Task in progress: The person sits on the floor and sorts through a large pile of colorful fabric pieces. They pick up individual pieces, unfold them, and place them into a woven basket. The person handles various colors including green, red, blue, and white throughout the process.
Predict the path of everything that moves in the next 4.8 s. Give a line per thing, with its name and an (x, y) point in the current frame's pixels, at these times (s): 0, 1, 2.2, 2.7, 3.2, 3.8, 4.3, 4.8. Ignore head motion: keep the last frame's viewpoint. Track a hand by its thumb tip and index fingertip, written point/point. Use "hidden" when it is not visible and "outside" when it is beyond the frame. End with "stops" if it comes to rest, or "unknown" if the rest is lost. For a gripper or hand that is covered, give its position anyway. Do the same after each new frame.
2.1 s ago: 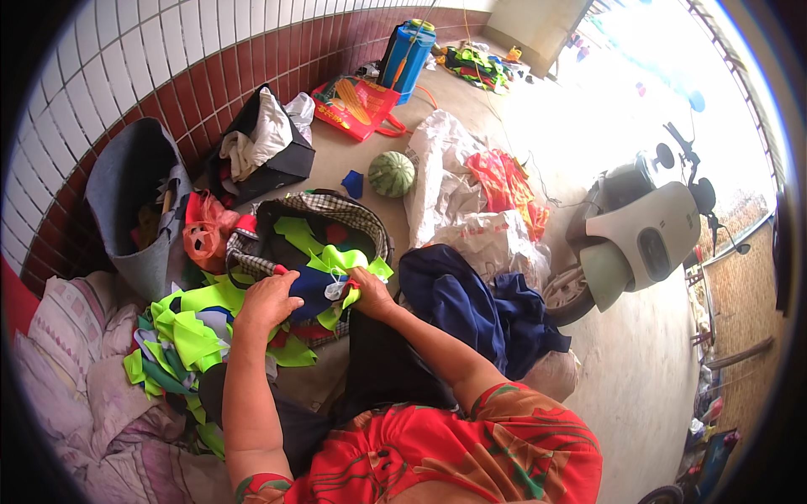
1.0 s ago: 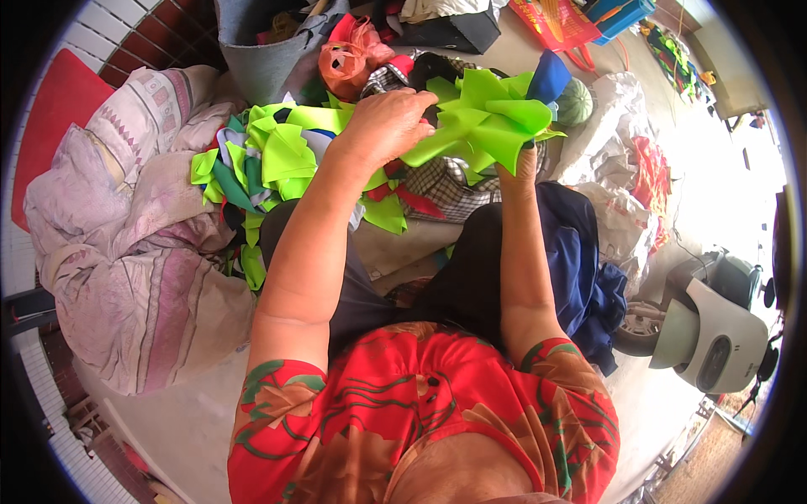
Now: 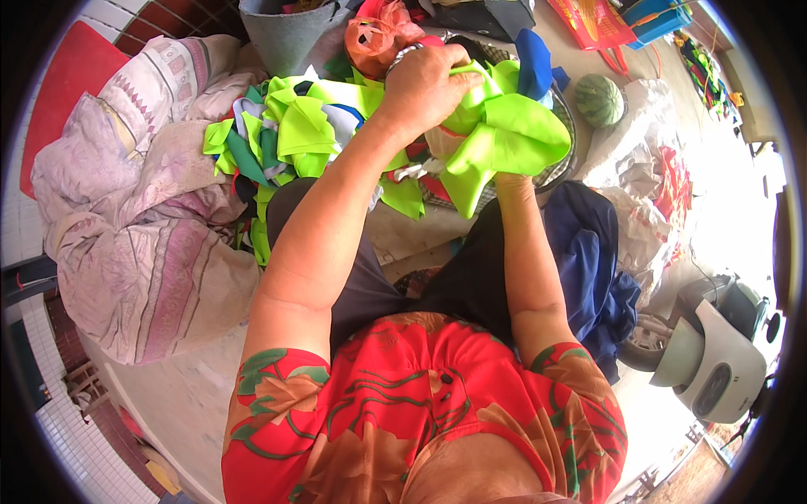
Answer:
bunch of mixed fabric scraps: (504, 139) (515, 119) (472, 143) (468, 145) (463, 146) (465, 146) stops
neon green fabric piece: (477, 91) (453, 67) (321, 117) stops
navy fabric piece: hidden (522, 99) (494, 101) (478, 103) (455, 65) (406, 76) (406, 67) hidden
red fabric piece: hidden (545, 112) (443, 130) (497, 106) (454, 115) (453, 117) (450, 117) (458, 115)
light blue face mask: hidden hidden hidden (474, 80) (487, 88) (490, 88) (485, 88) (499, 89)
whitish cloth piece: hidden hidden (440, 174) (449, 154) (459, 132) (456, 136) (453, 136) (452, 150)
left hand: (476, 78)/(464, 69) (440, 32)/(450, 5) (445, 106)/(435, 85) (464, 113)/(452, 96) (445, 58)/(444, 33) (402, 55)/(417, 16) (385, 62)/(424, 17) (365, 49)/(362, 16)
right hand: (535, 122)/(514, 104) (524, 113)/(535, 104) (507, 118)/(489, 103) (489, 125)/(470, 102) (506, 122)/(482, 103) (505, 120)/(483, 104) (503, 121)/(480, 105) (515, 120)/(489, 104)

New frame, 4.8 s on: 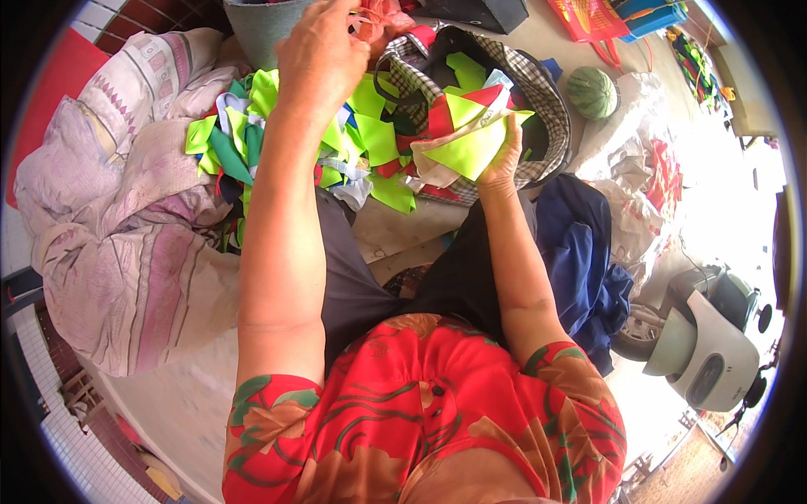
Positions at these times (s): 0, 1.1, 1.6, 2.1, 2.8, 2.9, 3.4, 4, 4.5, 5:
bunch of mixed fabric scraps: (467, 139) (446, 150) (433, 160) (447, 146) (456, 153) (458, 150) (447, 149) (469, 122) (471, 113) (453, 136)
red fabric piece: (456, 108) (460, 71) (451, 55) (389, 72) (323, 98) stops
light blue face mask: (498, 82) hidden hidden (467, 81) (481, 78) (472, 59) (453, 44) (399, 25) (392, 31) (475, 79)
whitish cloth piece: (448, 144) (440, 136) (417, 165) (425, 153) (463, 118) (454, 117) (434, 118) (423, 87) (408, 81) (434, 150)
left hand: (361, 38)/(358, 3) (467, 65)/(451, 60) (422, 11)/(439, 18) (402, 69)/(383, 65) (457, 120)/(449, 99) (455, 103)/(447, 85) (449, 84)/(445, 74) (413, 16)/(416, 15) (412, 29)/(411, 28) (459, 95)/(449, 86)
right hand: (514, 114)/(487, 96) (485, 118)/(448, 101) (462, 123)/(440, 109) (486, 115)/(453, 96) (503, 116)/(466, 90) (499, 116)/(466, 87) (452, 122)/(449, 93) (482, 112)/(466, 92) (490, 105)/(481, 88) (446, 130)/(451, 92)

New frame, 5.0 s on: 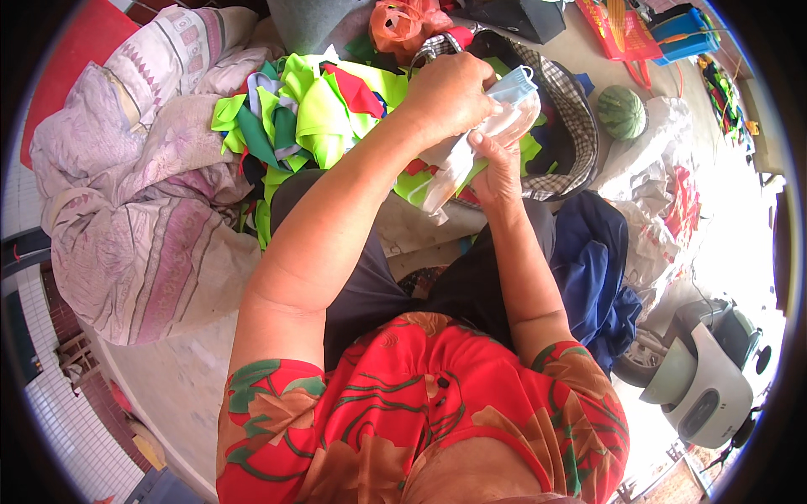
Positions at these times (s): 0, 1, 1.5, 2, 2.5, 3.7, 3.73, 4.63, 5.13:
bunch of mixed fabric scraps: (485, 141) (391, 120) (300, 102) stops
light blue face mask: (511, 87) (440, 73) (324, 83) stops
whitish cloth piece: (464, 154) (397, 115) (340, 126) hidden hidden hidden hidden hidden hidden
bunch of neon green scraps: hidden hidden (514, 132) (514, 132) (519, 116) (576, 105) (578, 105) (586, 111) (549, 106)
dark green fabric piece: hidden hidden hidden hidden hidden hidden hidden (532, 108) (465, 128)
left hand: (495, 101)/(485, 91) (528, 119)/(524, 114) (477, 28)/(471, 26) (484, 38)/(475, 38) (481, 73)/(483, 61) (491, 62)/(490, 57) (492, 63)/(491, 57) (499, 101)/(492, 65) (484, 58)/(471, 44)
right hand: (478, 134)/(486, 97) (418, 88)/(404, 73) (421, 125)/(418, 114) (526, 168)/(537, 142) (505, 177)/(491, 140) (591, 114)/(603, 104) (592, 115)/(603, 104) (617, 126)/(602, 99) (566, 107)/(547, 91)

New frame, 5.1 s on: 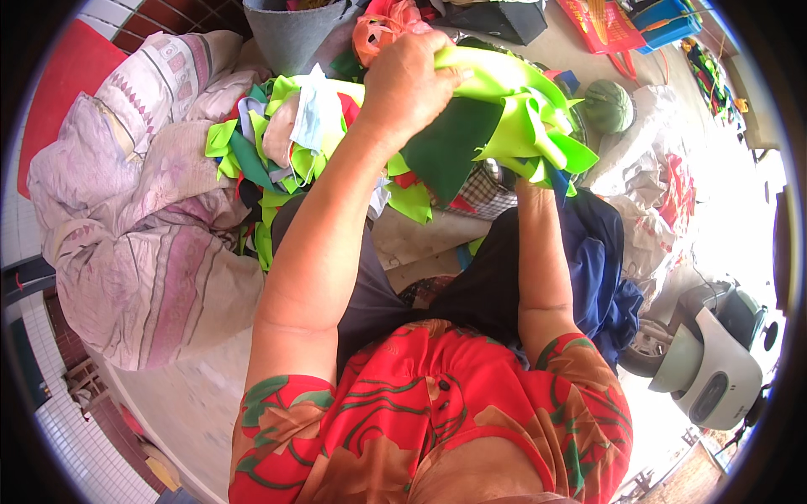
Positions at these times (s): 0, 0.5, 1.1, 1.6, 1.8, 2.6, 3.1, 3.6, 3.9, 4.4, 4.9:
bunch of neon green scraps: (530, 116) (548, 114) (565, 112) (543, 108) (539, 112) (541, 116) (554, 118) (499, 115) hidden hidden hidden
dark green fabric piece: (451, 141) (491, 114) (455, 99) (435, 66) (426, 70) (420, 85) (418, 84) (439, 75) (464, 109) (479, 117) (498, 108)
left hand: (464, 71)/(450, 59) (446, 80)/(444, 59) (475, 77)/(475, 71) (435, 44)/(436, 24) (431, 47)/(433, 21) (427, 47)/(432, 19) (425, 42)/(429, 17) (447, 60)/(451, 26) (471, 107)/(490, 62) (432, 99)/(457, 54) (422, 83)/(442, 45)
right hand: (550, 110)/(531, 96) (562, 105)/(547, 87) (577, 116)/(568, 96) (565, 114)/(563, 98) (565, 110)/(561, 101) (559, 109)/(570, 97) (569, 118)/(577, 114) (529, 103)/(542, 100) (535, 115)/(483, 83) (490, 122)/(501, 84) (515, 113)/(526, 81)

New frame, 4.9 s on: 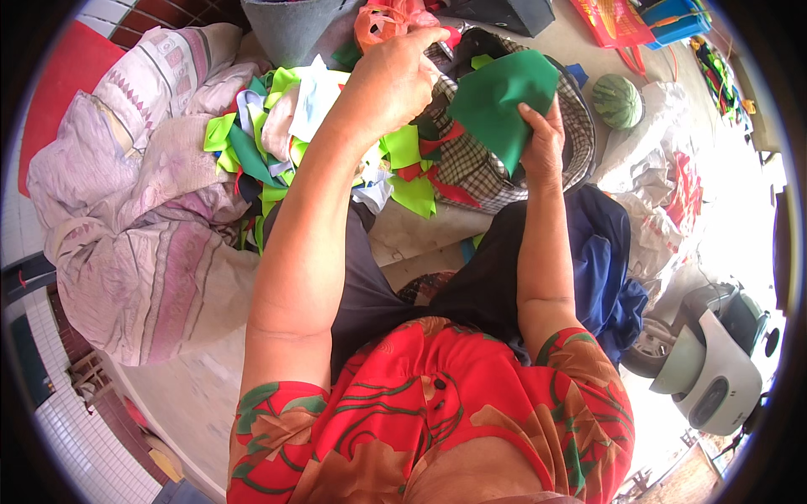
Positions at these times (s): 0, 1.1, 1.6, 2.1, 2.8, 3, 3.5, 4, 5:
light blue face mask: (315, 98) (315, 98) (315, 98) (320, 95) (484, 102) (544, 85) hidden hidden hidden
whitish cloth piece: hidden (368, 153) (354, 148) (339, 142) (517, 144) (570, 136) (518, 140) hidden hidden
left hand: (424, 75)/(446, 35) (478, 88)/(475, 70) (493, 144)/(498, 139) (492, 121)/(488, 116) (415, 15)/(413, 7) (404, 6)/(409, 5) (441, 30)/(441, 28) (476, 60)/(473, 67) (483, 107)/(468, 48)
right hand: (522, 106)/(534, 74) (408, 149)/(407, 116) (365, 164)/(351, 154) (338, 134)/(310, 127) (561, 122)/(532, 102) (607, 123)/(585, 101) (522, 108)/(519, 86) (328, 141)/(300, 126) (554, 92)/(516, 68)

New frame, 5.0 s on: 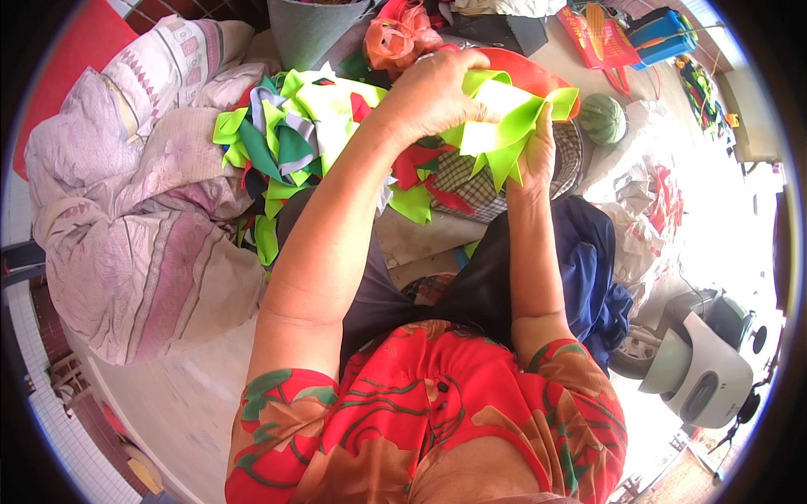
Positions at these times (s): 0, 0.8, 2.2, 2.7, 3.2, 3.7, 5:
neon green and orange fabric bundle: (507, 113) (502, 110) (503, 133) (484, 143) (580, 97) hidden hidden
green and white fabric bundle: hidden hidden hidden hidden hidden (338, 131) (505, 133)
left hand: (494, 114)/(482, 63) (476, 54)/(482, 63) (502, 73)/(509, 84) (504, 80)/(498, 81) (434, 6)/(436, 20) (518, 92)/(513, 94) (515, 84)/(485, 97)
right hand: (551, 105)/(520, 83) (536, 122)/(538, 97) (547, 132)/(536, 112) (502, 156)/(494, 113) (566, 103)/(588, 87) (387, 157)/(398, 115) (553, 141)/(546, 134)

